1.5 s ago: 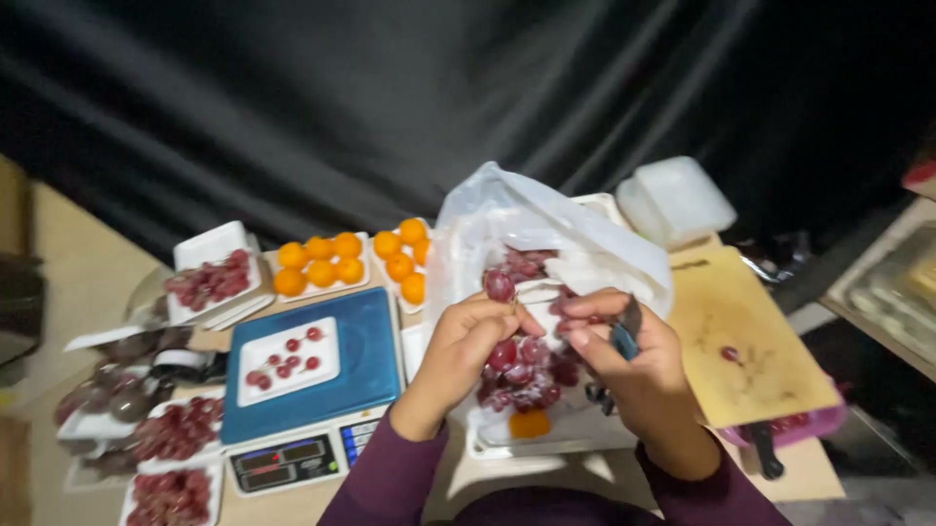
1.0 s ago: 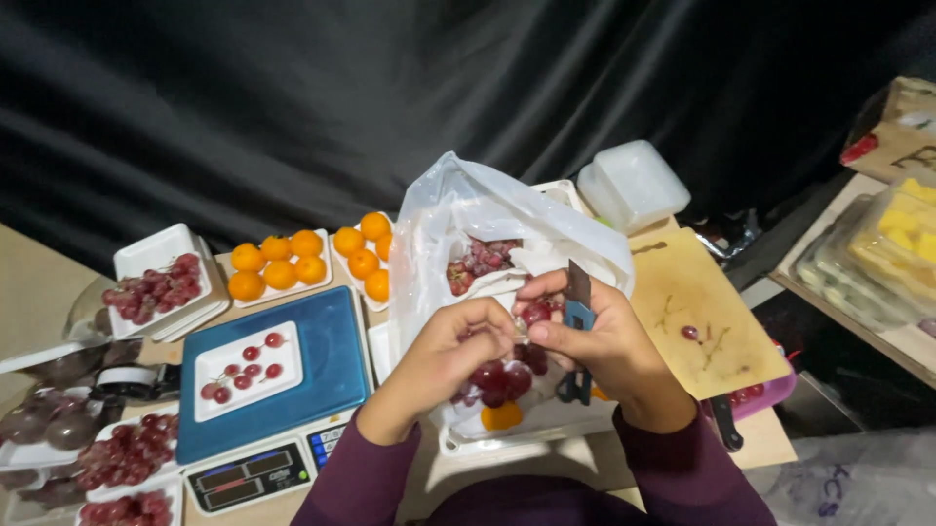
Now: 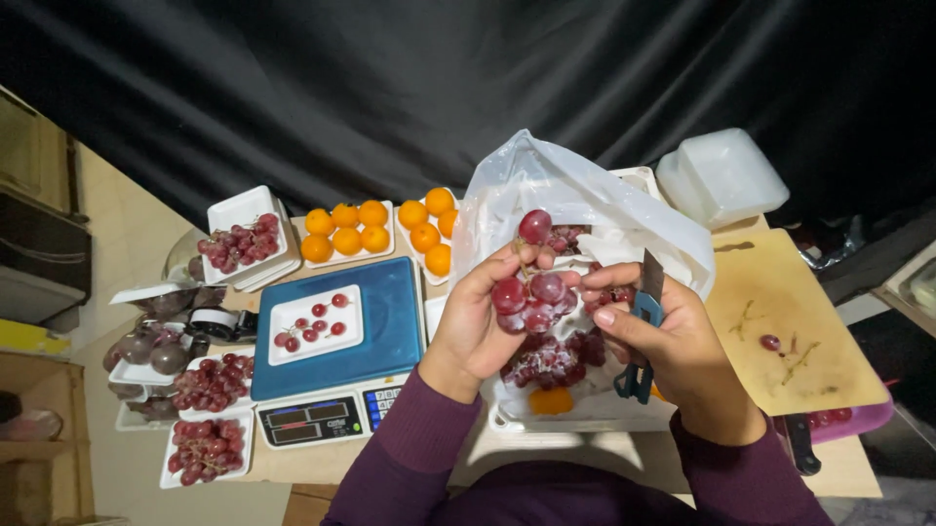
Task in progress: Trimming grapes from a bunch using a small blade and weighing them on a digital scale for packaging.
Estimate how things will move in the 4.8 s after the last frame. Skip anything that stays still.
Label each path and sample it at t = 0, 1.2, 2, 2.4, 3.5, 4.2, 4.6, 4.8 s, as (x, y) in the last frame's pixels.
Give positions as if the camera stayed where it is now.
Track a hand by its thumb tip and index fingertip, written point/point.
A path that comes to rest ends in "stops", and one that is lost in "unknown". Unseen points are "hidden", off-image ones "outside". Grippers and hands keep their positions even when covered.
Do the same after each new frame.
small bunch of red grapes: (538, 288) (539, 291) (595, 246) (587, 253) (551, 250) (561, 257) (569, 262) (568, 262)
blue utility knife: (643, 319) (603, 333) (624, 333) (621, 320) (622, 307) stops
left hand: (517, 262)/(523, 260) (522, 258)/(530, 260) (562, 267)/(558, 216) (623, 313)/(550, 218) (509, 236)/(541, 240) (523, 249)/(547, 253) (537, 255)/(559, 251) (537, 254)/(561, 250)
right hand: (601, 316)/(595, 284) (539, 374)/(565, 264) (654, 223)/(600, 243) (642, 238)/(597, 240) (598, 263)/(586, 244) (611, 252)/(597, 250) stops

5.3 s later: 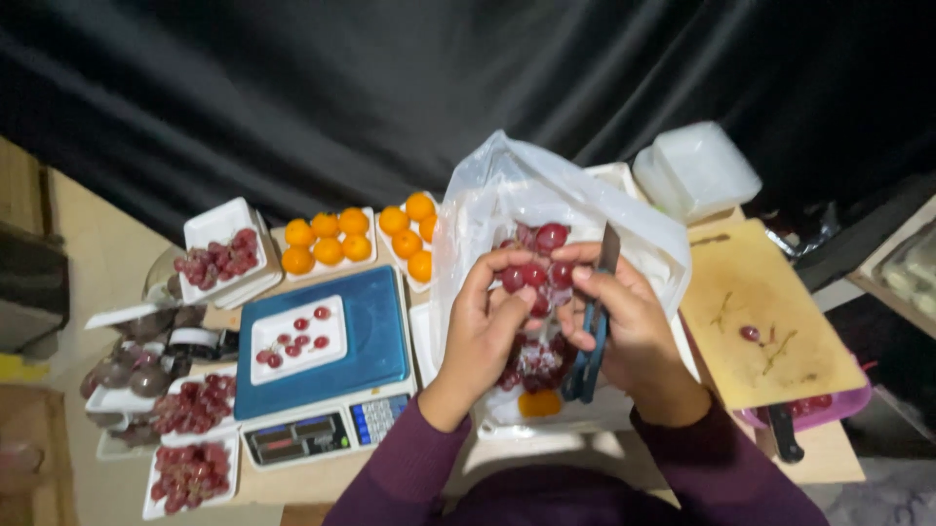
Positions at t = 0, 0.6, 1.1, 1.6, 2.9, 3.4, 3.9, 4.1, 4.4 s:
small bunch of red grapes: (540, 270) (547, 286) (561, 297) (567, 289) (559, 294) (539, 291) (512, 280) (510, 293) (524, 301)
blue utility knife: (595, 311) (591, 327) (607, 331) (611, 329) (598, 340) (590, 339) (613, 324) (608, 326) (597, 326)
left hand: (532, 289)/(530, 252) (512, 297)/(500, 262) (523, 297)/(535, 280) (522, 303)/(498, 265) (496, 282)/(492, 273) (555, 313)/(535, 273) (510, 295)/(513, 267) (529, 306)/(515, 286) (536, 321)/(530, 294)
right hand: (576, 273)/(559, 257) (568, 300)/(568, 282) (607, 298)/(593, 284) (610, 309)/(600, 289) (607, 294)/(589, 277) (589, 289)/(566, 273) (573, 307)/(573, 291) (564, 307)/(561, 294) (550, 319)/(548, 302)

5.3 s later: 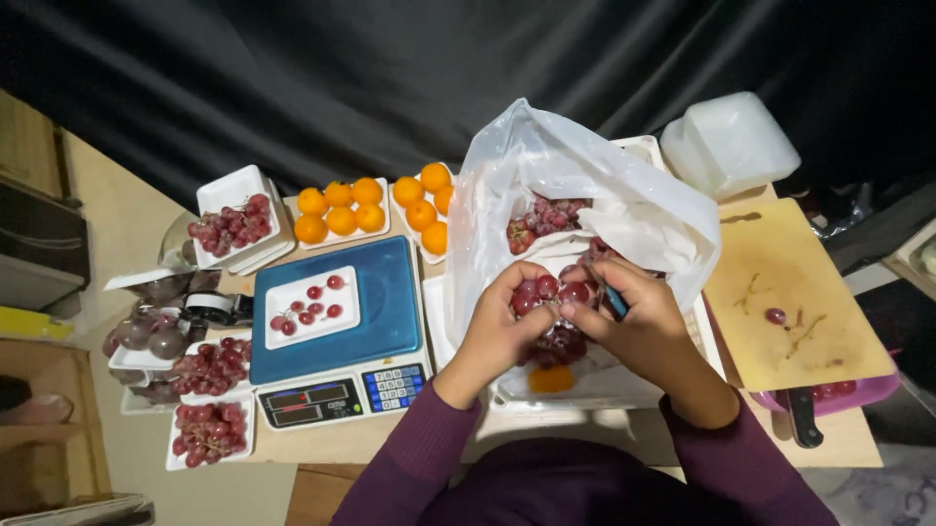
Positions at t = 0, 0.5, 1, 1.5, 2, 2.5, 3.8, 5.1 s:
small bunch of red grapes: (553, 294) (550, 295) (526, 287) (505, 291) (490, 293) (528, 318) (539, 326) (555, 270)
blue utility knife: (614, 300) (630, 297) (624, 300) (607, 313) (593, 317) (605, 326) (625, 337) (612, 317)
left hand: (556, 308)/(551, 285) (544, 302)/(545, 284) (516, 293)/(533, 274) (490, 299)/(505, 278) (464, 295)/(481, 281) (540, 325)/(546, 301) (556, 340)/(555, 297) (506, 290)/(514, 256)
right hand: (565, 307)/(567, 280) (579, 294)/(572, 272) (577, 306)/(575, 282) (561, 317)/(557, 300) (551, 322)/(549, 293) (552, 327)/(539, 307) (552, 339)/(564, 315) (576, 277)/(578, 283)

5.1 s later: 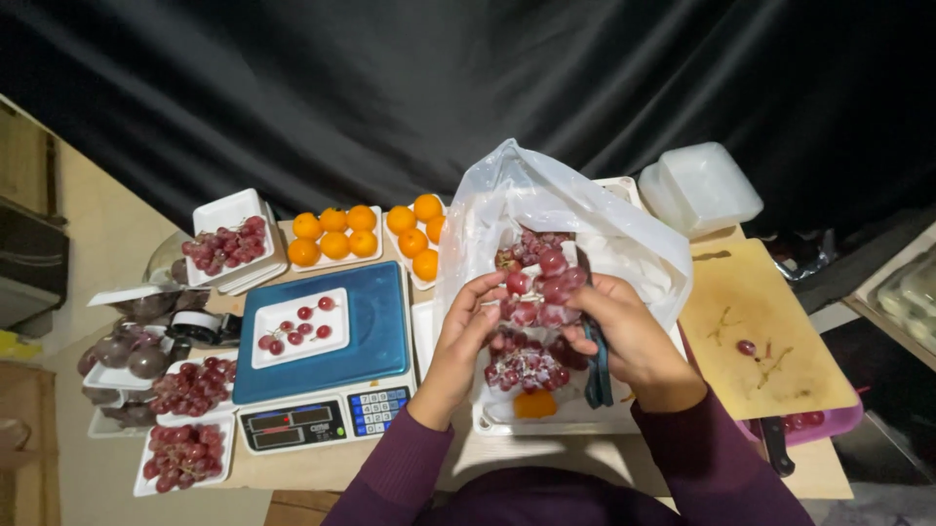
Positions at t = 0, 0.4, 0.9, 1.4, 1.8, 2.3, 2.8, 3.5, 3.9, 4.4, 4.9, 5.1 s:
small bunch of red grapes: (541, 289) (547, 275) (545, 278) (544, 275) (543, 275) (543, 277) (542, 283) (547, 281) (559, 284) (556, 290) stops
blue utility knife: (594, 336) (592, 344) (591, 350) (588, 348) (587, 347) (585, 349) (580, 353) (581, 357) (593, 360) (588, 362) stops
left hand: (495, 306)/(503, 276) (495, 291)/(499, 254) (480, 287)/(504, 268) (475, 289)/(492, 264) (478, 292)/(491, 265) (472, 285)/(489, 263) (494, 292)/(492, 265) (513, 286)/(511, 267) (516, 298)/(504, 267) (514, 307)/(501, 270) (505, 303)/(505, 277) (500, 300)/(505, 281)
right hand: (560, 297)/(562, 303) (565, 274)/(565, 287) (565, 277)/(573, 294) (567, 278)/(574, 292) (564, 278)/(570, 291) (568, 278)/(572, 295) (561, 285)/(567, 299) (568, 282)/(569, 297) (587, 290)/(584, 302) (581, 293)/(581, 307) (580, 297)/(574, 310) (576, 300)/(573, 313)

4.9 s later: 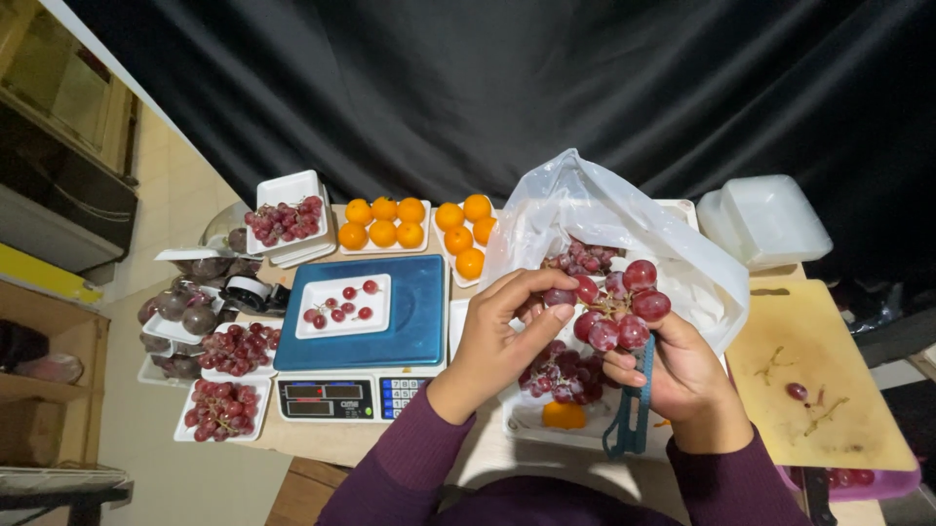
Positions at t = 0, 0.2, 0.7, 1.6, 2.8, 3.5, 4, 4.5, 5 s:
small bunch of red grapes: (613, 304) (612, 306) (609, 306) (607, 314) (617, 309) (615, 311) (644, 300) (595, 287) (575, 272)
blue utility knife: (636, 381) (634, 382) (630, 383) (628, 390) (633, 378) (631, 382) (646, 377) (677, 310) (659, 294)
left hand: (569, 305)/(573, 279) (566, 301)/(573, 284) (520, 275)/(565, 274) (556, 292)/(566, 287) (559, 292)/(570, 277) (562, 303)/(564, 277) (587, 275)/(604, 275) (571, 245)/(625, 257) (532, 249)/(559, 211)
right hand: (635, 313)/(628, 325) (632, 315)/(627, 328) (631, 314)/(622, 326) (628, 319)/(618, 331) (632, 308)/(630, 329) (638, 310)/(631, 334) (664, 297)/(644, 306) (612, 315)/(618, 297) (602, 294)/(619, 255)

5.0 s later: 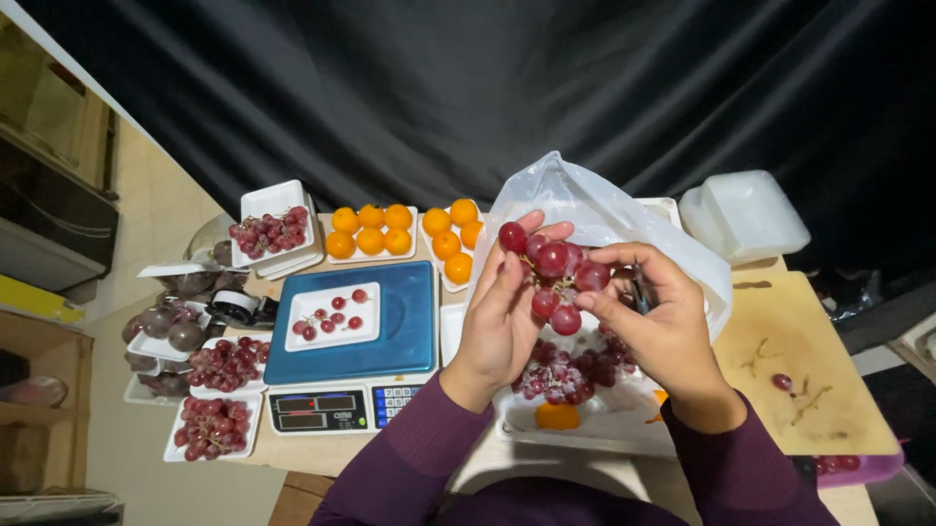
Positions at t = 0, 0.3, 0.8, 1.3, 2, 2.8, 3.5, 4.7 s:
small bunch of red grapes: (557, 275) (548, 282) (529, 297) (534, 306) (535, 292) (513, 295) (547, 302) (507, 312)
blue utility knife: (639, 294) (635, 298) (636, 321) (610, 313) (615, 313) (622, 319) (626, 305) (595, 340)
left hand: (513, 254)/(539, 215) (543, 284)/(532, 218) (507, 272)/(509, 226) (511, 274)/(526, 225) (515, 273)/(524, 260) (493, 262)/(530, 260) (520, 283)/(531, 261) (479, 282)/(515, 259)
right hand: (584, 295)/(600, 257) (577, 299)/(600, 275) (591, 319)/(597, 306) (563, 315)/(555, 276) (574, 304)/(562, 282) (567, 313)/(571, 279) (577, 294)/(574, 282) (542, 337)/(536, 307)

